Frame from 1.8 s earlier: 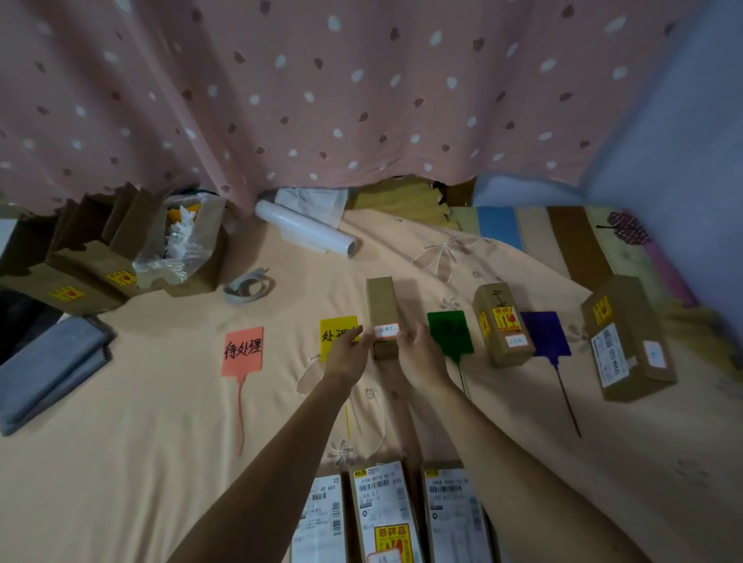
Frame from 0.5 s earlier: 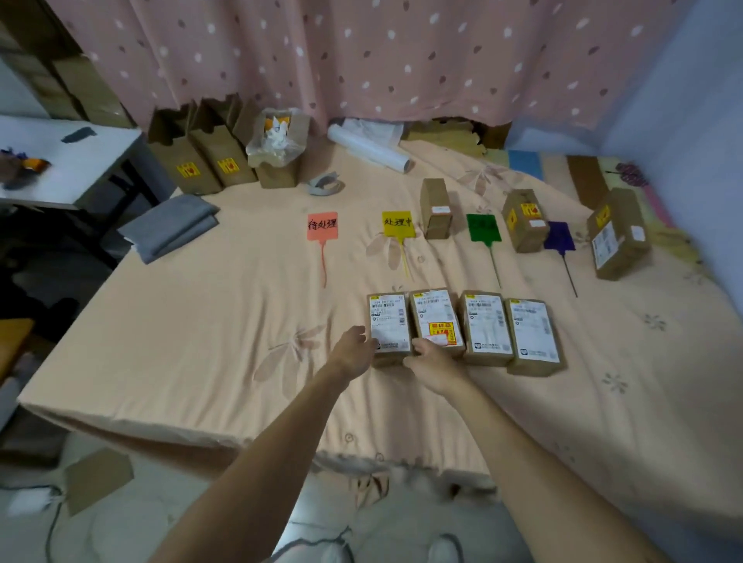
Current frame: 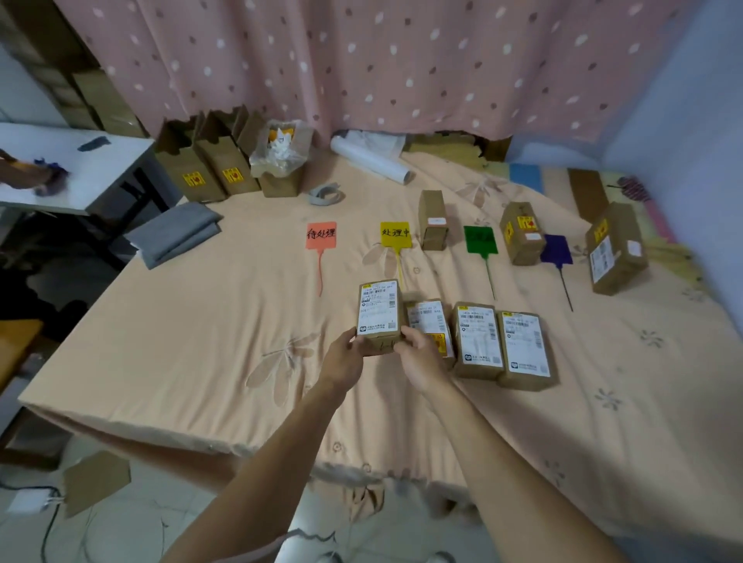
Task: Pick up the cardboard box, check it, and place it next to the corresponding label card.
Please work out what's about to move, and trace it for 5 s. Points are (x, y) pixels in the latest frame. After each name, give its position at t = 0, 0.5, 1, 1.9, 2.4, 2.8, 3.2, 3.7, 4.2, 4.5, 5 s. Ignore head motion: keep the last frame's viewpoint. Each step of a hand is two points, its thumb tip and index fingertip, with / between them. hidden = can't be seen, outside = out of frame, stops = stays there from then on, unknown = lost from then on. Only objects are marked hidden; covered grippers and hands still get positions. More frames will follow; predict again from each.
cardboard box with fragile sticker on its side: (380, 315) (403, 156) (453, 32) outside (389, 16) (364, 160) (436, 225) (442, 256) (436, 263) (440, 265) (442, 267)
left hand: (362, 340)/(370, 332) (378, 192)/(374, 186) (473, 88)/(407, 63) (444, 82)/(441, 13) (320, 113)/(343, 48) (309, 219)/(337, 184) (414, 248)/(430, 235) (429, 274)/(443, 263) (439, 275)/(446, 271) (424, 282)/(421, 267) (400, 315)/(401, 296)
right hand: (397, 345)/(393, 329) (437, 186)/(444, 183) (497, 95)/(488, 81) (462, 78)/(568, 10) (333, 107)/(440, 29) (341, 226)/(379, 182) (448, 249)/(452, 228) (456, 267)/(455, 258) (450, 276)/(447, 267) (453, 278)/(450, 270) (448, 316)/(449, 312)

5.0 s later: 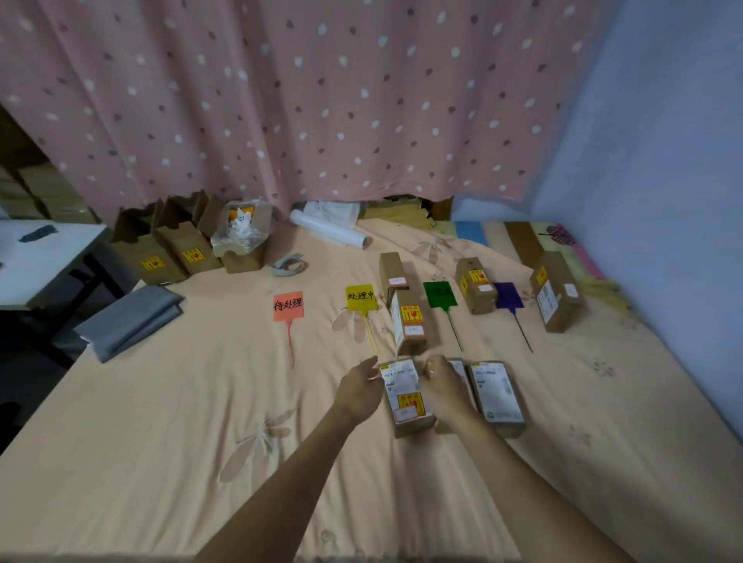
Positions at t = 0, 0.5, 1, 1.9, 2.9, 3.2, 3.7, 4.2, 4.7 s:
cardboard box with fragile sticker on shipping label: (406, 396) (404, 395) (404, 391) (392, 382) (420, 228) (436, 231) (401, 247) (430, 301) (564, 317)
left hand: (376, 379)/(374, 358) (381, 429)/(385, 408) (416, 426)/(410, 418) (387, 421)/(398, 418) (416, 275)/(399, 242) (470, 283)/(429, 237) (376, 298)/(374, 263) (413, 347)/(401, 317) (553, 336)/(547, 323)
right hand: (422, 373)/(423, 369) (434, 428)/(429, 415) (424, 424)/(420, 402) (411, 398)/(410, 383) (451, 282)/(445, 254) (462, 285)/(442, 268) (421, 295)/(434, 266) (449, 341)/(465, 316) (585, 339)/(588, 328)

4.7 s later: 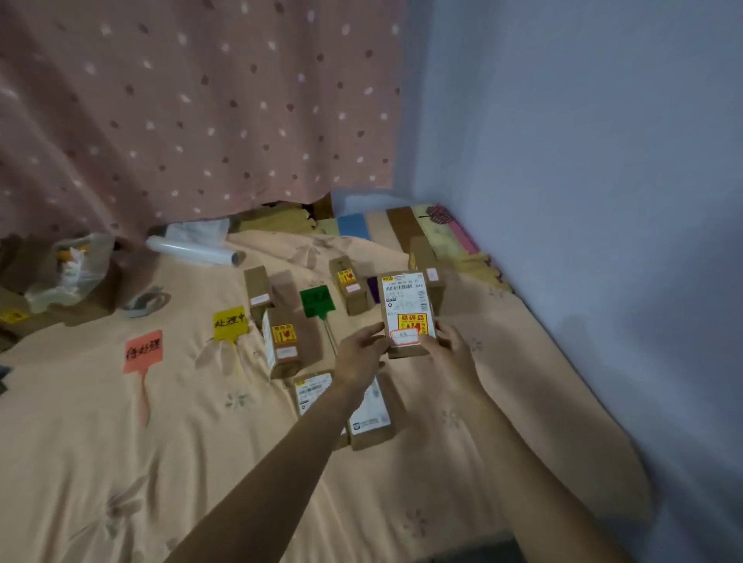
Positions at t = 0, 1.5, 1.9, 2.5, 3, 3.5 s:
cardboard box with fragile sticker on shipping label: (407, 312) (448, 334) stops
cardboard box with shipping label and handwriting: (316, 400) (316, 400) (316, 400) (316, 400) (324, 416) (279, 373)
left hand: (387, 340)/(386, 325) (394, 362)/(392, 355) (300, 455)/(308, 442) (298, 469)/(289, 452) (310, 462)/(317, 447) (256, 432)/(267, 416)
right hand: (418, 337)/(425, 322) (446, 352)/(457, 343) (375, 437)/(373, 439) (329, 457)/(323, 440) (332, 447)/(332, 440) (298, 392)/(301, 378)

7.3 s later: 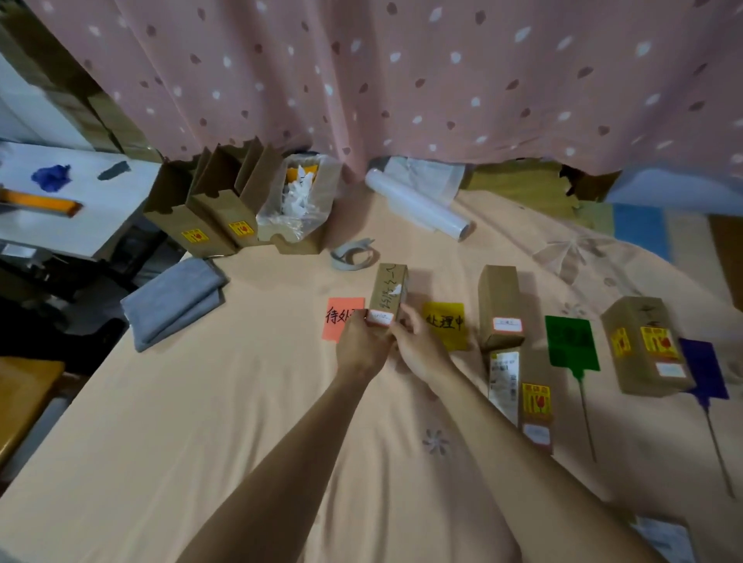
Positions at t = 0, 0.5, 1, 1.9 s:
cardboard box with shipping label and handwriting: (388, 296) (388, 303) (391, 314) (391, 314)
left hand: (391, 330)/(377, 320) (399, 346)/(364, 330) outside/(409, 557) outside

